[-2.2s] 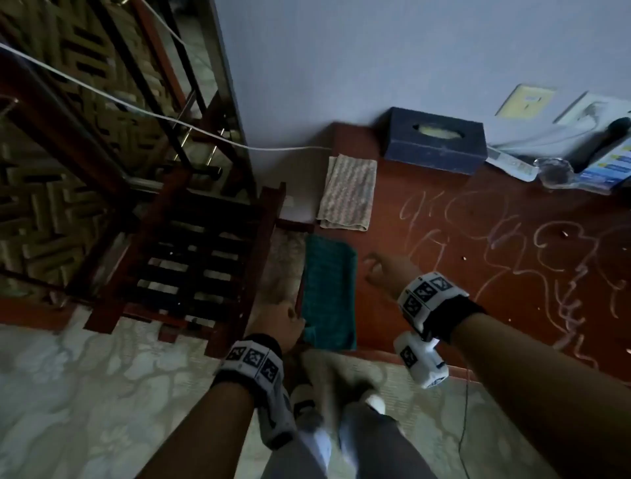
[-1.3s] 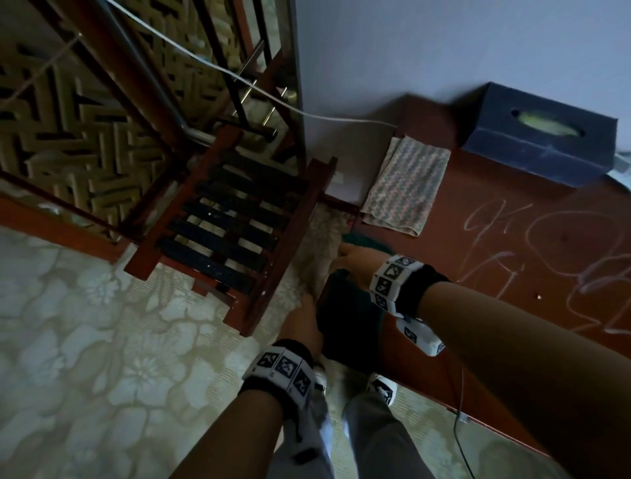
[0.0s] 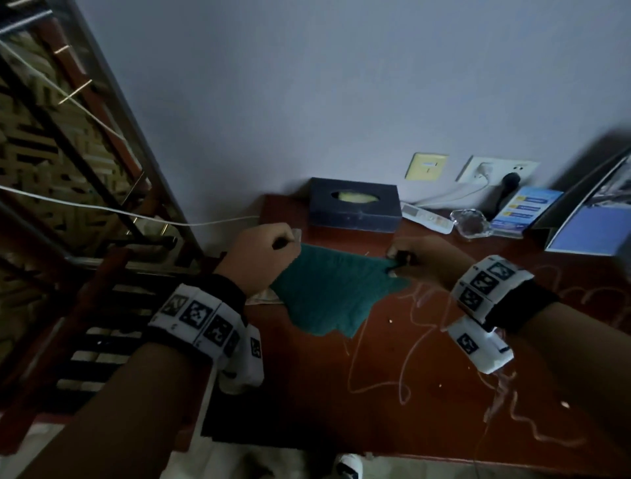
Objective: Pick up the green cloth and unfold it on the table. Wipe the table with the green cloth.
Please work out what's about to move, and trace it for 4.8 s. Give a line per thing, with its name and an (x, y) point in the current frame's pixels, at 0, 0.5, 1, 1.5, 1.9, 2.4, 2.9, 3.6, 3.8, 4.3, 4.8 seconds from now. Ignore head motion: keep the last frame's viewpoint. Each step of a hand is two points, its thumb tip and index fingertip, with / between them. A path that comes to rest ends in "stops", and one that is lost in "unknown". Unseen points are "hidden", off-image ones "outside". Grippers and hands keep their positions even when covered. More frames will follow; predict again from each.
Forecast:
green cloth: (335, 286) (370, 211) (360, 235) (350, 256) (345, 260) (346, 257) (346, 258) (350, 288) (350, 294) (348, 275) (346, 300)
left hand: (293, 241)/(288, 256) (329, 182)/(332, 187) (324, 220)/(325, 221) (321, 279)/(326, 276) (310, 327)/(304, 303) (307, 337)/(295, 313) (309, 340)/(297, 312) (310, 345)/(295, 314) (306, 347)/(296, 314) (305, 348)/(296, 315) (307, 340)/(298, 315)
right hand: (391, 276)/(393, 266) (434, 194)/(422, 192) (410, 233)/(402, 232) (396, 281)/(389, 280) (355, 258)/(358, 240) (327, 262)/(336, 242) (325, 265)/(336, 245) (327, 300)/(337, 276) (326, 305)/(338, 282) (320, 278)/(336, 254) (316, 312)/(333, 282)

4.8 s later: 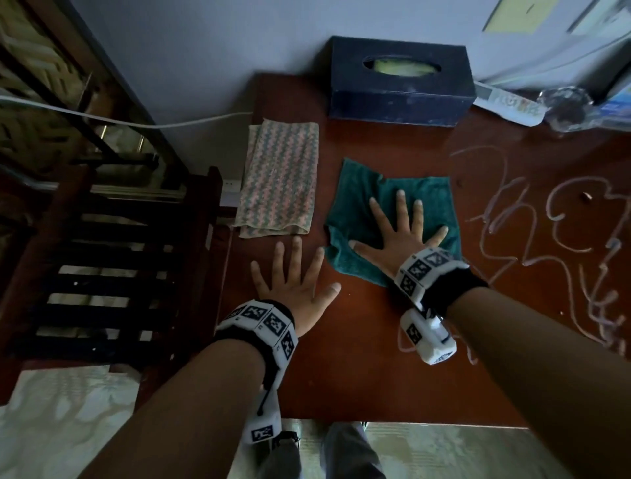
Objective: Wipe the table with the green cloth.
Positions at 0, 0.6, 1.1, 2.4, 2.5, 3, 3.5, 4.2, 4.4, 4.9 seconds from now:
green cloth: (392, 227) (393, 287) (377, 300) (413, 346) (416, 344) (423, 359) (433, 377) (412, 279) (414, 250) (408, 196)
left hand: (338, 284)/(321, 248) (336, 289)/(321, 247) (304, 273)/(312, 243) (356, 288)/(330, 247) (357, 289)/(330, 247) (360, 293)/(331, 247) (362, 304)/(330, 247) (370, 257)/(354, 211) (374, 251)/(351, 215) (387, 269)/(357, 219)
right hand: (348, 244)/(370, 201) (346, 305)/(366, 255) (322, 316)/(352, 262) (364, 359)/(386, 297) (367, 352)/(397, 294) (375, 362)/(411, 315) (378, 387)/(420, 341) (365, 284)/(380, 238) (370, 253)/(379, 212) (361, 197)/(383, 159)

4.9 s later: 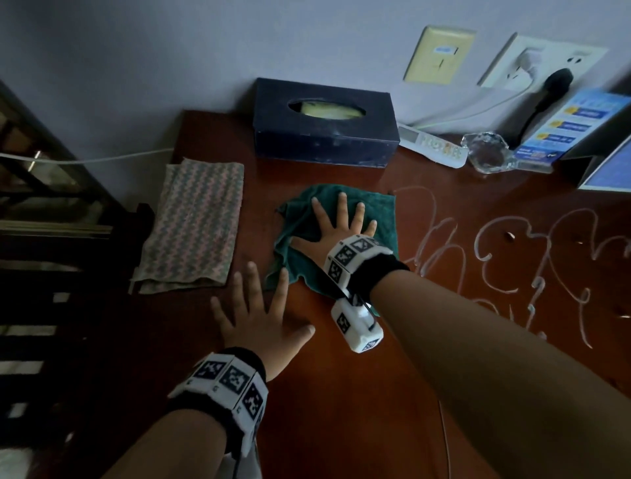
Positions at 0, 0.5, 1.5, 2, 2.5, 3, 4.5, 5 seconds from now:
green cloth: (337, 240) (346, 219) (380, 210) (395, 213) (406, 231) (412, 269) (456, 422) (477, 455)
left hand: (315, 323)/(282, 267) (316, 324)/(285, 268) (317, 325)/(287, 268) (318, 325)/(287, 267) (318, 324)/(287, 267) (329, 353)/(287, 267) (380, 359)/(367, 310) (386, 363)/(368, 310)
right hand: (288, 241)/(313, 201) (322, 208)/(354, 179) (372, 207)/(389, 176) (375, 215)/(385, 178) (372, 239)/(389, 202) (372, 274)/(399, 235) (418, 439)/(435, 367) outside/(438, 418)

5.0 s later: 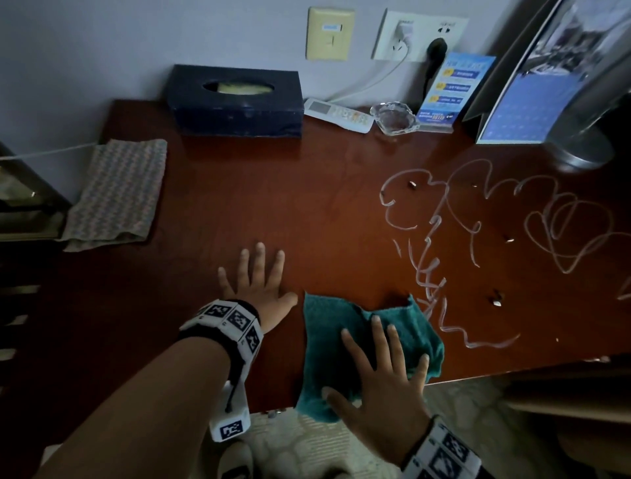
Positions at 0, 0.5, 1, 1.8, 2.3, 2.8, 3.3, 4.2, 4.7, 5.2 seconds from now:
green cloth: (367, 352) (373, 355) (379, 356) (342, 296) (338, 265) (345, 252) (344, 212) (347, 196) (373, 180) (401, 179)
left hand: (296, 292)/(281, 252) (311, 262)/(296, 230) (313, 262)/(299, 231) (312, 253)/(300, 228) (317, 261)/(300, 232) (315, 257)/(301, 229) (333, 281)/(300, 227) (334, 282)/(303, 225) stops
right hand: (322, 385)/(338, 330) (328, 346)/(346, 319) (331, 348)/(346, 328) (310, 257)/(315, 225) (331, 248)/(322, 213) (321, 253)/(321, 219) (318, 210)/(319, 183) (323, 202)/(317, 168) (350, 188)/(357, 151) (373, 186)/(393, 157)

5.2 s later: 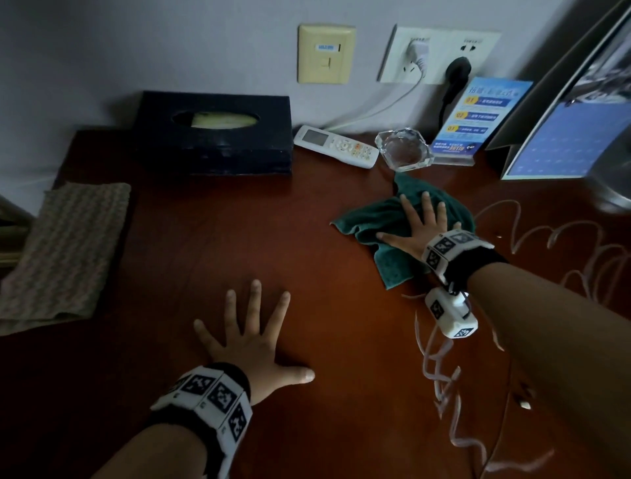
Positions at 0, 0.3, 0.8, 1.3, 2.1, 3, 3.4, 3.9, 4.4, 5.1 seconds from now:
green cloth: (409, 227) (420, 238) (432, 268) (443, 294) (454, 310) (484, 401) (490, 425) (487, 418) (489, 426) (510, 433)
left hand: (318, 377)/(286, 293) (318, 378)/(287, 293) (317, 376)/(286, 292) (335, 366)/(309, 307) (372, 374)/(348, 319) (371, 373)/(346, 319) (372, 371)/(347, 319) (395, 341)/(364, 289) (397, 336)/(364, 289) (427, 317)/(381, 271)
right hand: (375, 237)/(400, 198) (383, 247)/(414, 210) (394, 278)/(428, 238) (408, 308)/(423, 263) (403, 323)/(422, 273) (425, 416)/(451, 358) (433, 432)/(460, 371) (427, 408)/(458, 353) (426, 422)/(441, 379) outside/(464, 410)

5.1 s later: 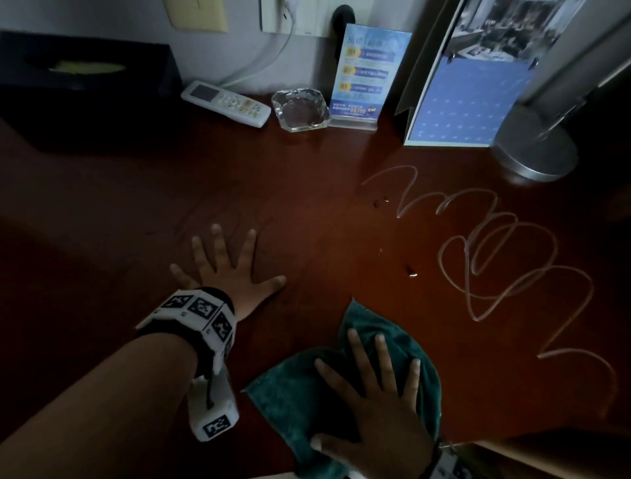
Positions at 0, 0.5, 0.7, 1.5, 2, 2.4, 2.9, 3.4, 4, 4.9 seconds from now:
green cloth: (353, 390) (367, 377) (370, 378) (377, 348) (372, 325) (371, 306) (360, 258) (355, 235) (348, 227) (376, 189)
left hand: (287, 275)/(250, 230) (288, 274)/(251, 229) (289, 274)/(251, 230) (289, 275)/(251, 229) (289, 274)/(251, 227) (290, 274)/(251, 227) (290, 274)/(251, 227) (290, 274)/(254, 227) (293, 274)/(257, 222) (295, 276)/(259, 221)
right hand: (304, 444)/(321, 370) (329, 408)/(349, 343) (331, 385)/(350, 347) (373, 398)/(341, 334) (372, 365)/(343, 303) (360, 351)/(340, 284) (325, 282)/(331, 225) (335, 236)/(337, 199) (329, 245)/(319, 201) (345, 175)/(374, 151)

